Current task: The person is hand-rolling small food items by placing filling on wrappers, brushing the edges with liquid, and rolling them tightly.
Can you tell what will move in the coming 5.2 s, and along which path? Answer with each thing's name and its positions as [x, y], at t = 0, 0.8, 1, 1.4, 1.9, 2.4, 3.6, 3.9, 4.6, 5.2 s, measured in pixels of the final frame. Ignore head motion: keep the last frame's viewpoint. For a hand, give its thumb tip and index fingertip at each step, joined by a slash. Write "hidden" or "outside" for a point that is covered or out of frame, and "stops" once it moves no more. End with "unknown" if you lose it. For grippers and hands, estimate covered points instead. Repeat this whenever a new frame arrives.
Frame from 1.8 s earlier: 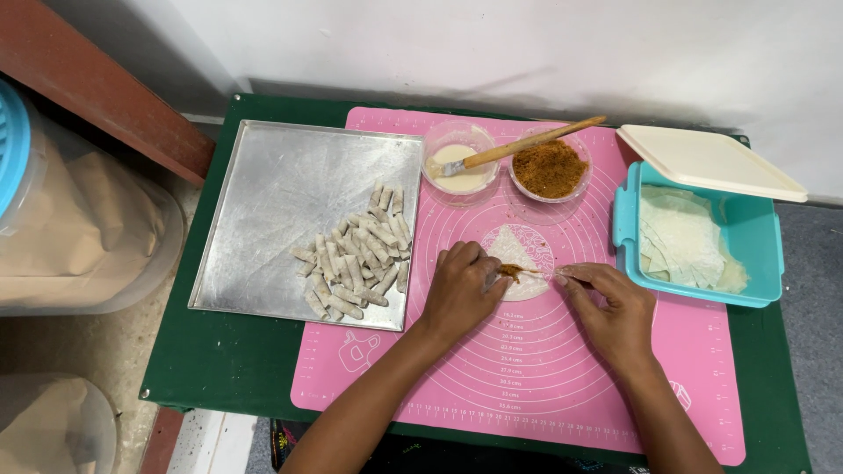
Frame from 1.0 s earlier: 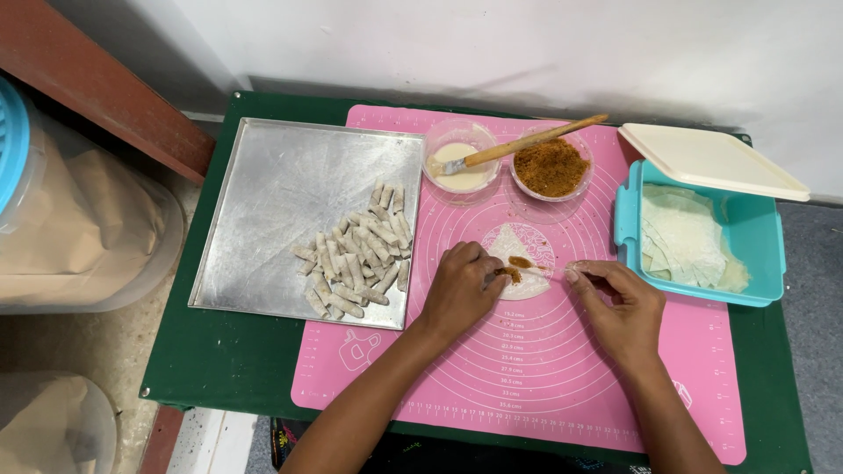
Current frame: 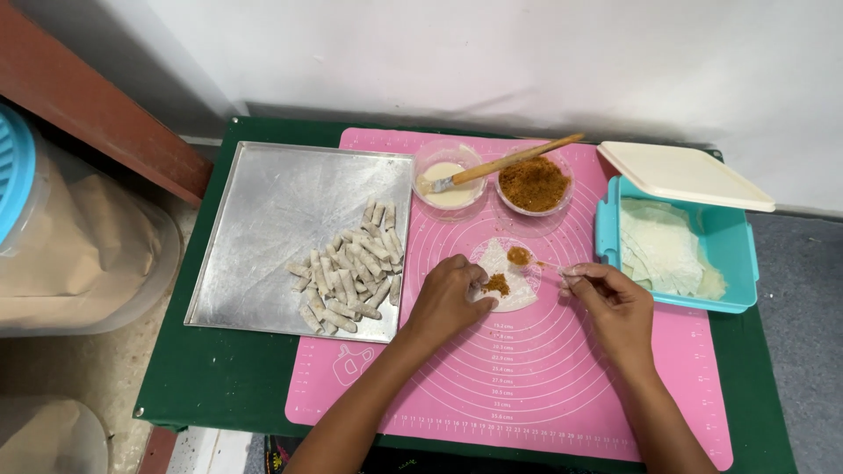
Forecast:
small clear plastic spoon: [544, 265] [559, 210] [550, 207] stops
wooden-handled brush: [503, 162] [503, 162] [503, 162] [503, 162] [498, 183] [552, 211] [591, 254] [597, 251] [596, 257] [552, 178]
left hand: [489, 308]/[482, 286] [536, 256]/[522, 211] [524, 253]/[512, 211] [440, 217]/[440, 198] [442, 221]/[440, 209] [441, 220]/[440, 207] [477, 259]/[475, 259] [477, 261]/[471, 261] [476, 261]/[468, 263] [451, 230]/[449, 209]
right hand: [567, 279]/[571, 270] [562, 232]/[565, 209] [571, 210]/[574, 190] [532, 173]/[537, 162] [513, 187]/[518, 179] [587, 221]/[580, 214] [633, 250]/[623, 250] [638, 250]/[629, 250] [635, 252]/[626, 251] [602, 169]/[584, 177]

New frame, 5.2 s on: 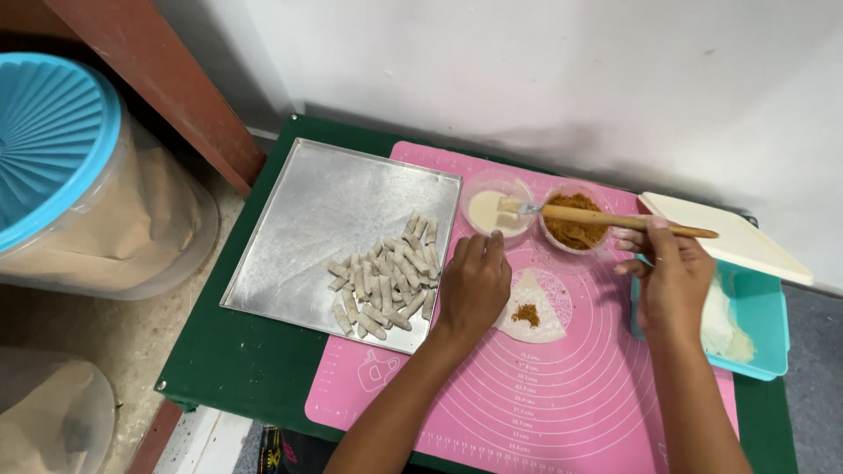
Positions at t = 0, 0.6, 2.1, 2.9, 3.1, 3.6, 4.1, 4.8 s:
wooden-handled brush: [606, 219] [554, 200] stops
left hand: [497, 253]/[498, 233] [493, 258]/[491, 235] [519, 329]/[517, 310] [521, 332]/[519, 310] [515, 343]/[517, 310] [516, 345]/[514, 336] [523, 327]/[515, 330] [517, 326]/[510, 327]
right hand: [657, 218]/[636, 223] [592, 214]/[587, 208] [549, 332]/[569, 329] [533, 332]/[533, 328] [531, 336]/[531, 328] [536, 329]/[537, 314] [541, 337]/[539, 328] [536, 328]/[542, 328]

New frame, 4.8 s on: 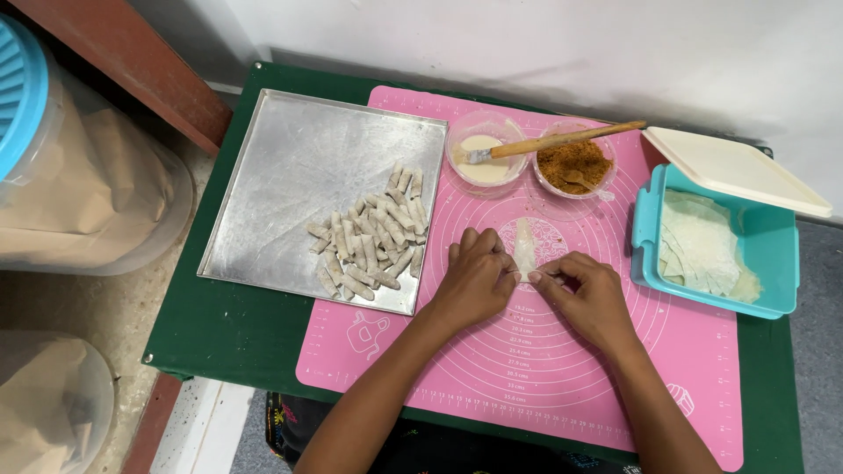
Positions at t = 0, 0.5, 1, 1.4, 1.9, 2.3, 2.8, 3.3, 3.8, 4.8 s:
left hand: [511, 280]/[505, 281] [511, 281]/[511, 281] [516, 276]/[512, 275] [513, 269]/[506, 262] [514, 267]/[511, 265] [512, 267]/[510, 263] [516, 264]/[516, 265] [516, 261]/[513, 255] [518, 261]/[518, 244] [515, 253]/[516, 245]
right hand: [531, 281]/[538, 280] [536, 283]/[537, 272] [537, 273]/[541, 270] [538, 269]/[546, 273] [534, 275]/[536, 264] [533, 268]/[539, 258] [533, 263]/[537, 256] [532, 261]/[534, 254] [532, 258]/[531, 247] [531, 251]/[528, 240]

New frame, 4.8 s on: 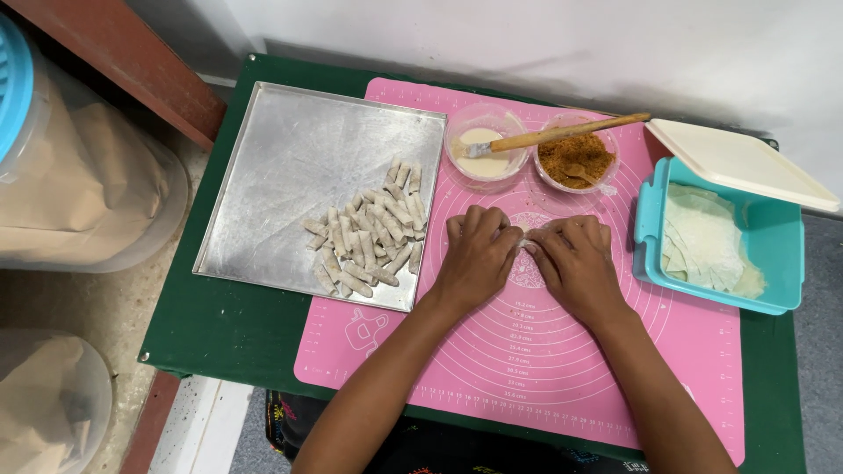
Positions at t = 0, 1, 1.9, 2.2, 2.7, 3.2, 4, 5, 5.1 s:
thin white triangular wrapper: [524, 237] [526, 221] [511, 214] [443, 232] [381, 267] hidden hidden hidden hidden
thin white triangular wrapper: hidden hidden hidden hidden hidden hidden [679, 260] [673, 251] [643, 267]
left hand: [515, 248]/[515, 241] [507, 241]/[518, 225] [492, 240]/[503, 218] [414, 249]/[415, 238] [377, 278]/[365, 269] [398, 276]/[389, 265] [691, 267]/[698, 251] [682, 254]/[692, 233] [657, 243]/[666, 234]
right hand: [531, 247]/[527, 236] [535, 233]/[533, 225] [515, 228]/[522, 210] [447, 243]/[456, 219] [381, 270]/[390, 259] [460, 264]/[463, 257] [714, 267]/[727, 255] [719, 261]/[704, 241] [707, 245]/[708, 224]

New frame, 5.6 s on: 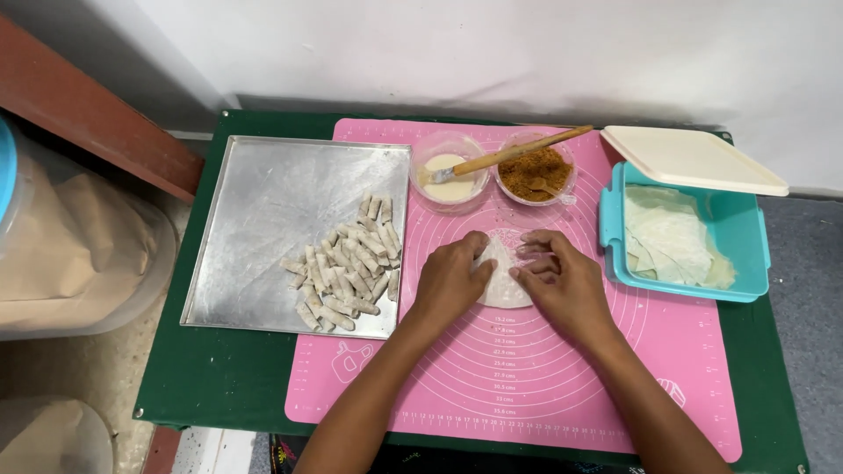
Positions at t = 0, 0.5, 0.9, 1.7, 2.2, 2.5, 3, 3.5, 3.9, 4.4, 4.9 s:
thin white triangular wrapper: [502, 275] [500, 281] [506, 281] [515, 292] stops
left hand: [489, 265]/[486, 246] [487, 275]/[476, 249] [489, 271]/[481, 252] [512, 245]/[520, 200] [507, 243]/[515, 203] [502, 243]/[509, 202] stops
right hand: [516, 274]/[527, 240] [509, 284]/[517, 260] [529, 269]/[533, 256] [567, 199]/[579, 194] [581, 190]/[585, 184] [572, 200]/[575, 191] [561, 203]/[561, 192] [577, 193]/[583, 185] [569, 203]/[570, 192] stops

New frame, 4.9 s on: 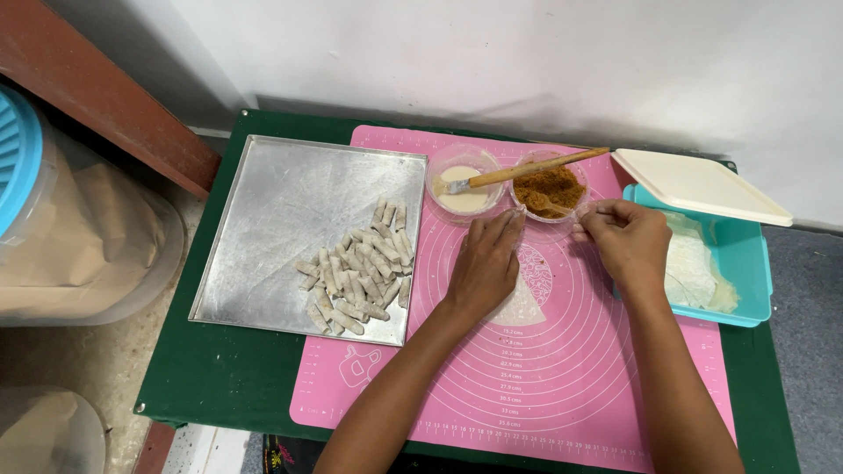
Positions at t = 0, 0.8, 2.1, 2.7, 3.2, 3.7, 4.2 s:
small clear plastic spoon: [562, 209] [540, 286] [536, 294] [535, 293] [540, 291] [550, 282] [573, 221]
left hand: [511, 255]/[522, 217] [501, 314]/[498, 275] [504, 309]/[497, 289] [502, 312]/[496, 289] [485, 299]/[487, 295] [482, 285]/[488, 276] [515, 265]/[523, 224]
right hand: [587, 217]/[590, 207] [566, 291]/[567, 281] [557, 299]/[558, 294] [560, 299]/[562, 295] [566, 299]/[568, 290] [577, 292]/[577, 284] [602, 233]/[603, 225]

